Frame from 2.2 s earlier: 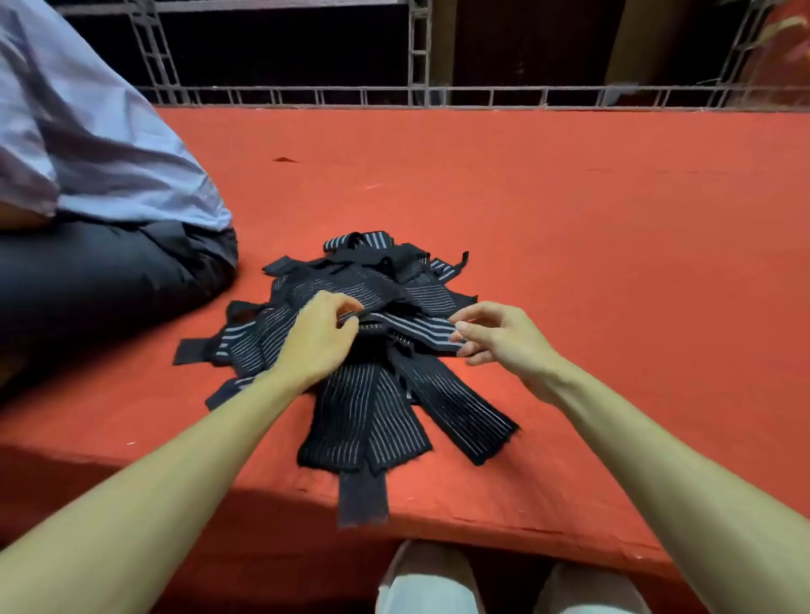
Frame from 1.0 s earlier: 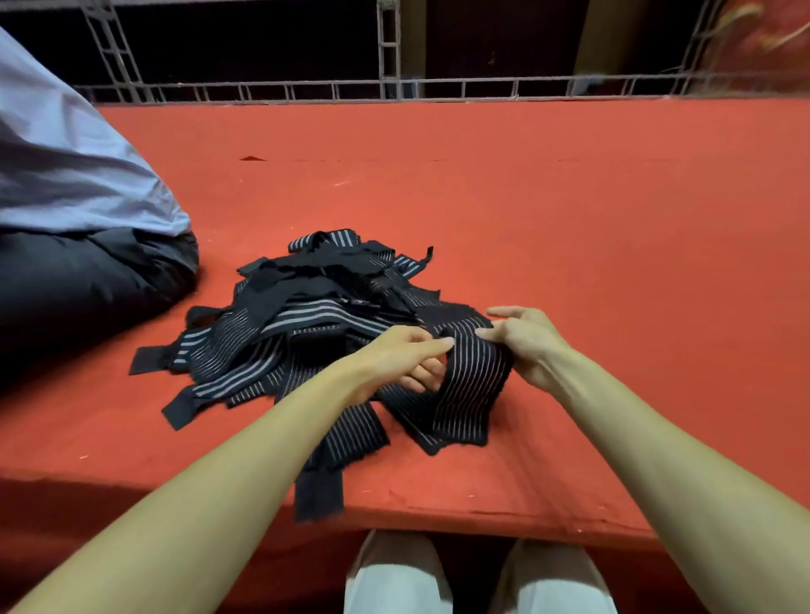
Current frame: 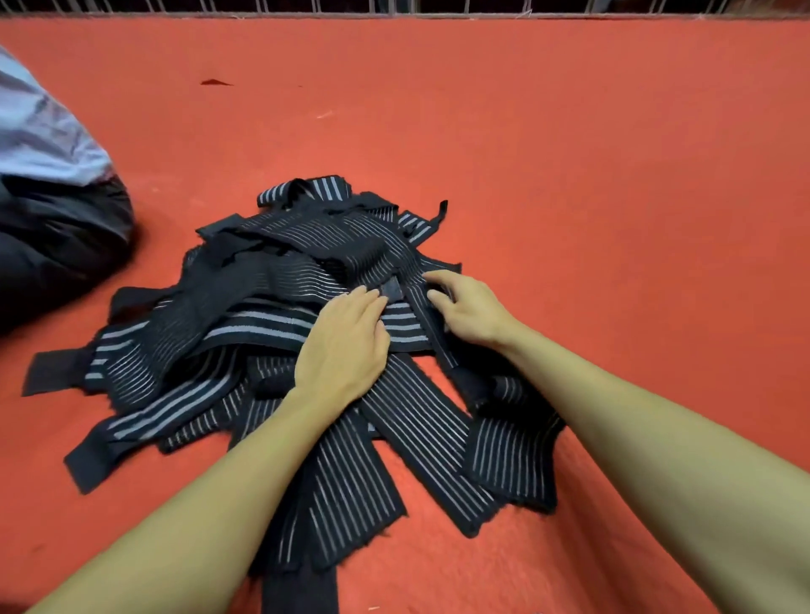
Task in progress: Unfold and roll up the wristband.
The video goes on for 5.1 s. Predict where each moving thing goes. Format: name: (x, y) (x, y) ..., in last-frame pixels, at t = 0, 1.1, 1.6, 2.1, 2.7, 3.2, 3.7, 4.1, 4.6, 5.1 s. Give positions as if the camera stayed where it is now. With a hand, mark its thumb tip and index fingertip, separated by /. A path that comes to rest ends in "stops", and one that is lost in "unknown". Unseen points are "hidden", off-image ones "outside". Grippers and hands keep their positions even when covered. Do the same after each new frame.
black thin-striped wristband: (491, 390) (510, 405) (682, 454) (807, 503) hidden (745, 478) (683, 506) (695, 508) (702, 527) (702, 527)
left hand: (380, 324)/(376, 304) (426, 310)/(441, 290) (645, 315)/(648, 324) (806, 292)/(803, 299) unknown
right hand: (431, 294)/(423, 279) (475, 323)/(496, 305) (694, 315)/(724, 277) outside unknown

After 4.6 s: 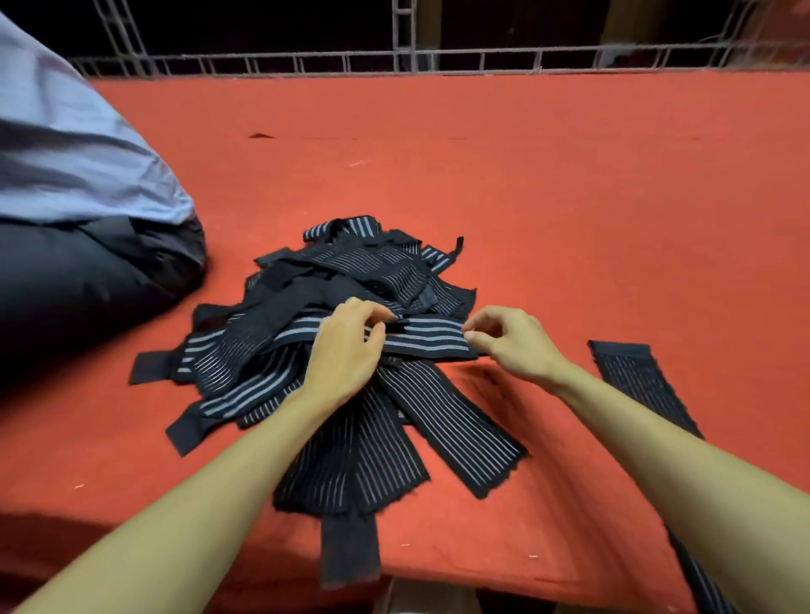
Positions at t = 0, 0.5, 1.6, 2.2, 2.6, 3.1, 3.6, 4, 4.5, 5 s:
black thin-striped wristband: (361, 265) (371, 271) (467, 285) (570, 416) (549, 420) (542, 420) (654, 418) outside (635, 547) (567, 487)
left hand: (378, 324)/(392, 318) (381, 314)/(383, 299) (460, 328)/(462, 286) (590, 448)/(585, 442) (426, 351)/(410, 340) (461, 357)/(453, 351) (620, 385)/(606, 348) (739, 411)/(730, 405) (629, 439)/(610, 446) (554, 398)/(529, 405)
right hand: (467, 335)/(463, 334) (416, 282)/(425, 280) (539, 288)/(524, 265) (652, 383)/(638, 397) (503, 369)/(507, 376) (499, 341)/(495, 323) (658, 248)/(656, 261) (784, 227)/(792, 218) (656, 322)/(653, 312) (565, 339)/(567, 335)

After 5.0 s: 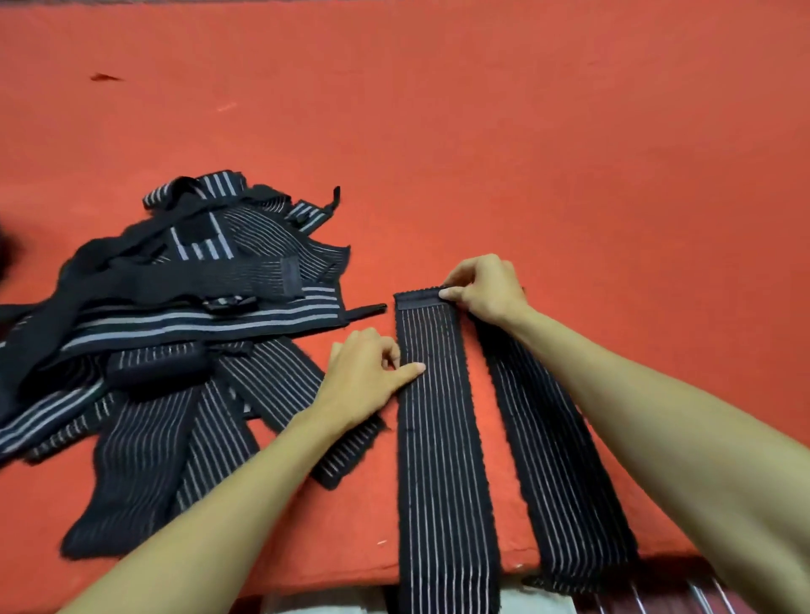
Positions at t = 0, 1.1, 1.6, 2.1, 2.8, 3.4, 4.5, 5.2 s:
black thin-striped wristband: (557, 449) (534, 438) (557, 413) (574, 464) (460, 482) (450, 423) (454, 445) (492, 530)
black thin-striped wristband: (442, 449) (433, 474) (433, 474) (433, 474) (433, 474) (415, 438) (421, 442) (456, 484)
left hand: (423, 360)/(394, 372) (517, 357)/(496, 354) (565, 404)/(530, 377) (583, 462)/(595, 435) (405, 350)/(406, 347) (406, 294)/(407, 287) (434, 285)/(432, 274) (482, 315)/(491, 321)
right hand: (441, 291)/(444, 287) (517, 290)/(517, 286) (591, 261)/(602, 268) (570, 225)/(583, 241) (451, 344)/(453, 336) (435, 294)/(439, 292) (467, 271)/(458, 269) (509, 301)/(533, 330)

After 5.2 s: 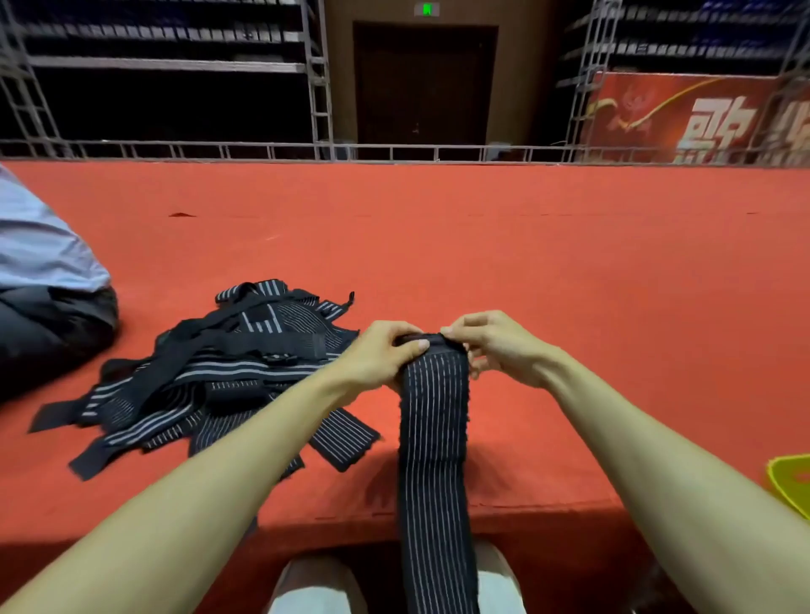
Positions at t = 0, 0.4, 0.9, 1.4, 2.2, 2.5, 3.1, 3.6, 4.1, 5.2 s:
black thin-striped wristband: (434, 456) (424, 448) (423, 459) (421, 461) (422, 454) (420, 453) (418, 443) (415, 446) (417, 441) (414, 418)
black thin-striped wristband: (420, 456) (415, 459) (416, 474) (415, 471) (418, 463) (417, 462) (415, 449) (412, 451) (415, 448) (412, 404)
left hand: (426, 339)/(432, 345) (414, 365)/(424, 352) (412, 380)/(416, 374) (404, 379)/(414, 372) (406, 373)/(413, 375) (403, 377)/(412, 372) (404, 368)/(409, 365) (406, 378)/(406, 363) (416, 385)/(413, 363) (403, 367)/(409, 363)
right hand: (439, 333)/(450, 346) (426, 347)/(420, 367) (426, 383)/(425, 373) (431, 365)/(421, 380) (424, 384)/(427, 372) (425, 365)/(415, 378) (420, 382)/(420, 372) (418, 364)/(412, 371) (424, 385)/(414, 373) (414, 386)/(415, 367)

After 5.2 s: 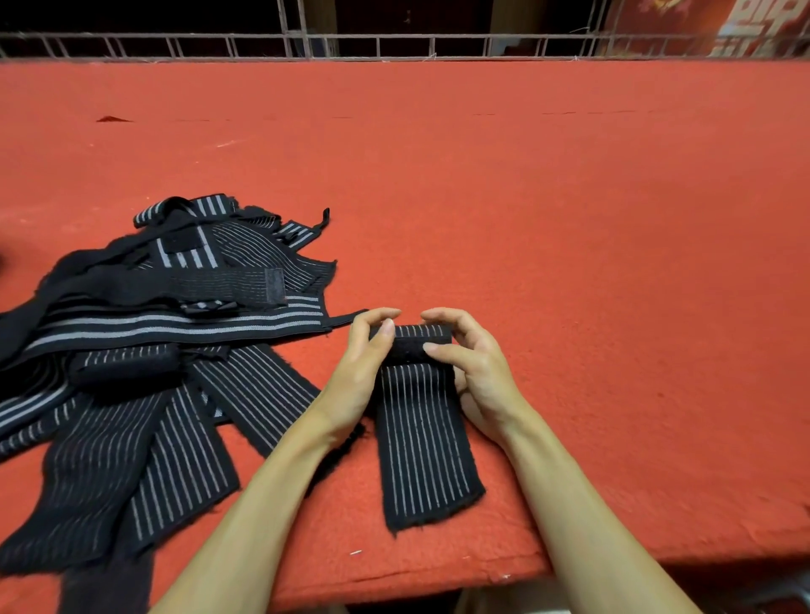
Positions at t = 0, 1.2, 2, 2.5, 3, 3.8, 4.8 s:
black thin-striped wristband: (420, 399) (411, 366) (416, 347) (409, 337) (629, 343) (732, 351) hidden
black thin-striped wristband: (415, 367) (410, 349) (416, 347) (409, 337) (629, 343) (732, 351) hidden
left hand: (401, 321)/(410, 312) (404, 323)/(402, 312) (414, 349)/(410, 310) (401, 350)/(397, 315) (648, 360)/(630, 336) (664, 349)/(652, 323) (214, 340)/(229, 329)
right hand: (418, 349)/(420, 318) (421, 360)/(424, 316) (419, 338)/(432, 308) (420, 344)/(435, 308) (680, 340)/(681, 327) (808, 334)/outside (285, 297)/(295, 287)

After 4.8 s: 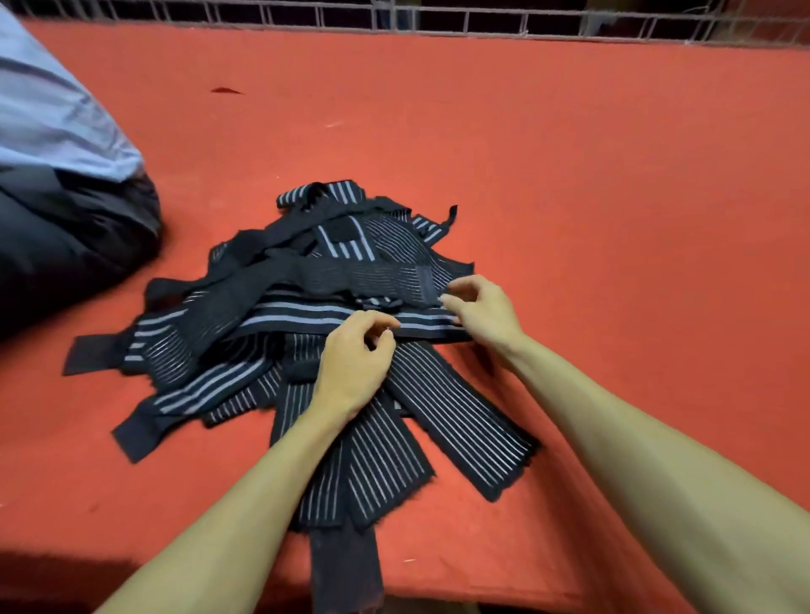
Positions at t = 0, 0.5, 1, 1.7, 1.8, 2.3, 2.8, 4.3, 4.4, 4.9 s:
black thin-striped wristband: (291, 279) (314, 281) (584, 367) outside outside (700, 493) (706, 486) (726, 518) stops
black wristband with wide grey stripes: (344, 238) (344, 238) (344, 238) (344, 238) (344, 238) (344, 238) (344, 238) (396, 256) (413, 261) (484, 335)
left hand: (385, 335)/(401, 327) (400, 335)/(417, 321) (581, 347)/(560, 272) outside outside (686, 404)/(655, 408) (640, 407)/(640, 386) (403, 325)/(418, 287) (435, 332)/(448, 293) (623, 434)/(611, 418)
right hand: (440, 298)/(445, 288) (448, 268)/(451, 258) (661, 269)/(662, 246) outside outside (683, 322)/(698, 321) (672, 335)/(674, 306) (451, 295)/(466, 288) (486, 308)/(501, 300) (634, 378)/(645, 392)

